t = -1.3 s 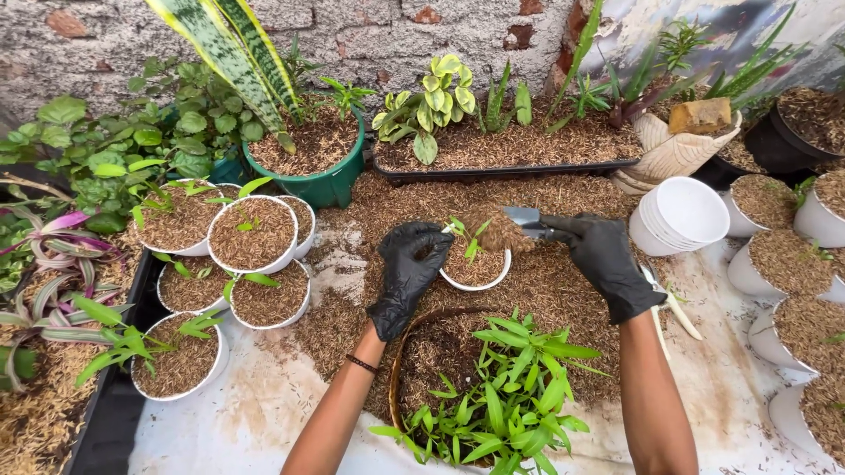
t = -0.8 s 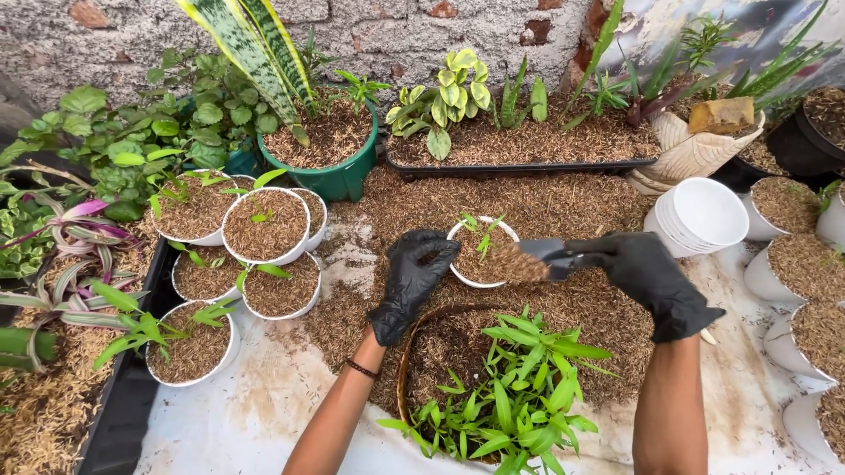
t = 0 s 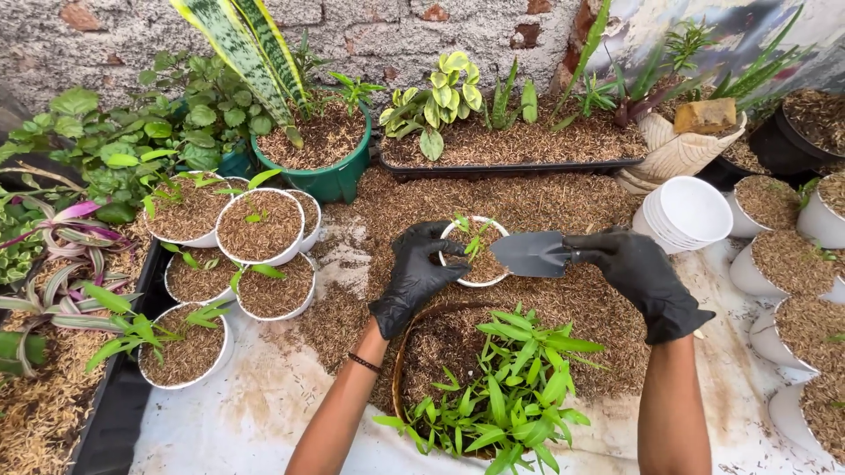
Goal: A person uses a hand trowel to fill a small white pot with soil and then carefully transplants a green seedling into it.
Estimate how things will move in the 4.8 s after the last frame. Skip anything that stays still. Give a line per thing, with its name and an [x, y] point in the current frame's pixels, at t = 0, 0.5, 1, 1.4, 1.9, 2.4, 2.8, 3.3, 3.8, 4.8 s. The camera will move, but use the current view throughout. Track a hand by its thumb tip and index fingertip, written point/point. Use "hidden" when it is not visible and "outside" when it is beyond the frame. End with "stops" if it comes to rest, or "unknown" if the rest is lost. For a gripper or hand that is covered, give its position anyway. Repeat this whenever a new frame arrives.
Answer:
dark metal hand trowel: [552, 255] [534, 228] [551, 253] [565, 241] [562, 208] [573, 220] [571, 224] [581, 236] [575, 239] [567, 242]
left hand: [468, 262]/[462, 247] [455, 240]/[455, 228] [472, 263]/[460, 251] [453, 248]/[448, 239] [462, 245]/[459, 231] [473, 252]/[469, 236] [475, 253]/[471, 236] [478, 254]/[474, 236] [479, 253]/[470, 236] [470, 257]/[467, 241]
right hand: [581, 251]/[567, 237] [556, 234]/[547, 222] [579, 252]/[566, 241] [589, 247]/[580, 232] [583, 219]/[566, 224] [501, 219]/[510, 211] [519, 224]/[507, 211] [512, 230]/[515, 224] [506, 230]/[512, 229] [545, 231]/[526, 219]

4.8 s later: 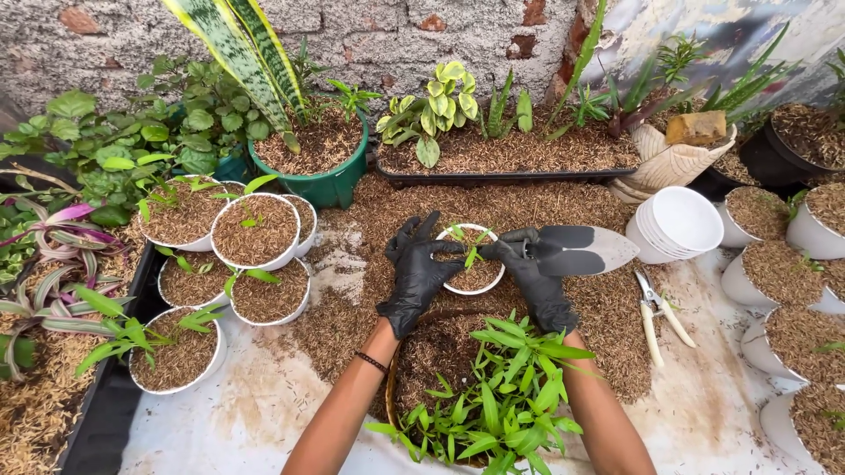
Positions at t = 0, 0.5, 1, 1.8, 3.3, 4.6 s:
dark metal hand trowel: [560, 249] [577, 242] [572, 264] [556, 230] [573, 265] [569, 265]
left hand: [464, 263]/[461, 247] [455, 254]/[449, 238] [447, 248]/[444, 239] [474, 267]/[468, 239] [469, 259]/[467, 242] [470, 261]/[468, 247]
right hand: [538, 238]/[520, 226] [498, 234]/[509, 228] [506, 245]/[510, 245] [496, 217]/[503, 215] [521, 251]/[516, 242] [495, 262]/[501, 255]

